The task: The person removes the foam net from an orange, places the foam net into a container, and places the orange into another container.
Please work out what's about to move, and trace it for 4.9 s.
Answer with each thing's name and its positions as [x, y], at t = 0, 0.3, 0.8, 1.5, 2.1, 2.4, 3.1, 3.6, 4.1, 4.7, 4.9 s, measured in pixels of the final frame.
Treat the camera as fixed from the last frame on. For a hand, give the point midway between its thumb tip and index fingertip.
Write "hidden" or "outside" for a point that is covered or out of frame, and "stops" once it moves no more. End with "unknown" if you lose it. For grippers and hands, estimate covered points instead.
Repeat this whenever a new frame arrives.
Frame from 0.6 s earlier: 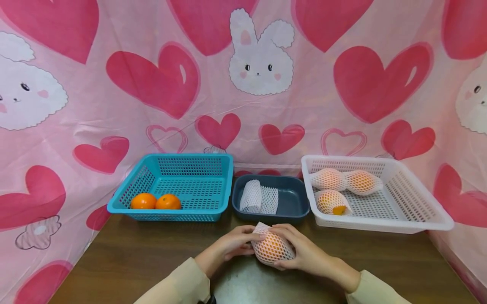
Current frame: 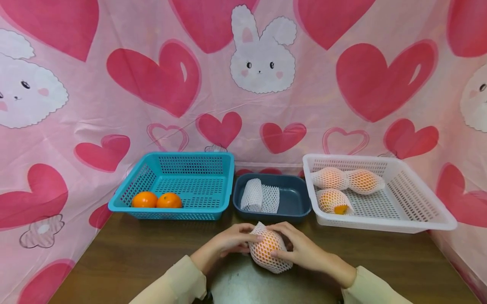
white foam net: [269, 248] [270, 248] [271, 251] [272, 254] [269, 251] [267, 248] [264, 250] [263, 248] [262, 246] [262, 243] [262, 241]
left hand: [261, 237] [264, 237] [266, 239] [264, 244] [264, 235] [266, 241] [259, 244] stops

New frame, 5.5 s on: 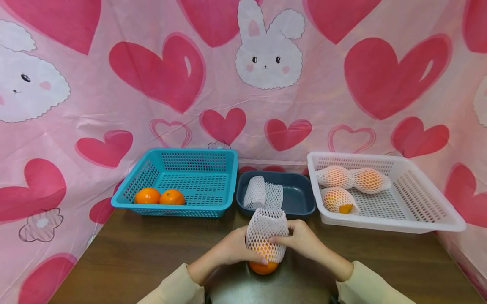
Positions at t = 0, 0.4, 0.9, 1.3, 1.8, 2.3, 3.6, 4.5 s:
orange: [263, 258] [265, 260] [264, 259] [263, 258] [263, 257] [263, 258] [263, 256] [261, 247]
white foam net: [267, 236] [268, 228] [272, 213] [279, 196] [281, 187] [285, 187] [278, 194] [278, 195]
right hand: [271, 239] [272, 226] [277, 211] [285, 194] [289, 183] [295, 181] [284, 188] [284, 188]

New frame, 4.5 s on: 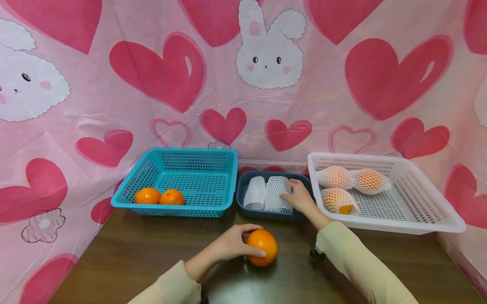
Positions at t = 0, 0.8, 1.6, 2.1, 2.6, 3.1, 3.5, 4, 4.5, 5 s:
orange: [261, 247] [248, 223] [220, 199] [208, 189] [201, 194] [200, 197] [198, 198] stops
left hand: [265, 242] [249, 216] [220, 191] [207, 183] [202, 189] [205, 195] stops
right hand: [284, 188] [268, 190] [244, 201] [232, 203] stops

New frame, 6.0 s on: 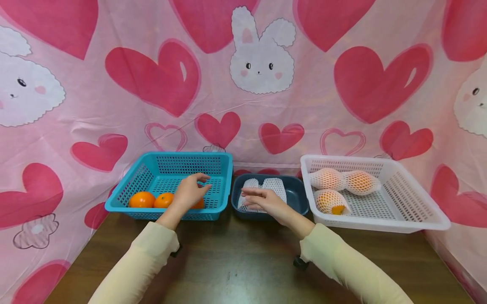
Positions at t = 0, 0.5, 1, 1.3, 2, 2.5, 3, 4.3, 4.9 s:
left hand: [209, 183] [230, 187] [250, 194] [261, 195] [287, 203] [304, 202] [312, 202] stops
right hand: [244, 195] [269, 194] [293, 193] [309, 190] [330, 188] [327, 193] stops

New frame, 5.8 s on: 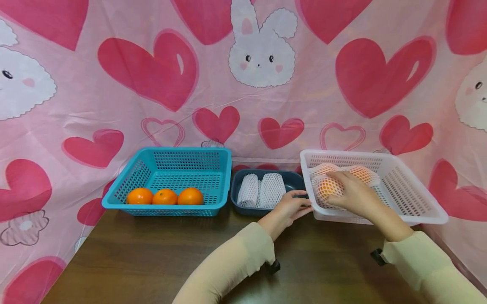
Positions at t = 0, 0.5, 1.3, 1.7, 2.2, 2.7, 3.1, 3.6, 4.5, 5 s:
orange: [330, 191] [326, 190] [308, 204] [294, 215] [285, 226] [277, 229] [272, 235] [268, 238] [270, 243] [272, 246]
white foam net: [329, 190] [324, 189] [305, 203] [292, 213] [284, 224] [276, 228] [272, 233] [269, 237] [271, 243] [273, 247]
left hand: [312, 199] [306, 200] [297, 215] [283, 223] [271, 230] [267, 224] [267, 226] [263, 226] [267, 229] [269, 233]
right hand: [328, 187] [323, 189] [305, 202] [292, 213] [284, 224] [276, 233] [272, 239] [273, 235] [276, 231] [280, 234]

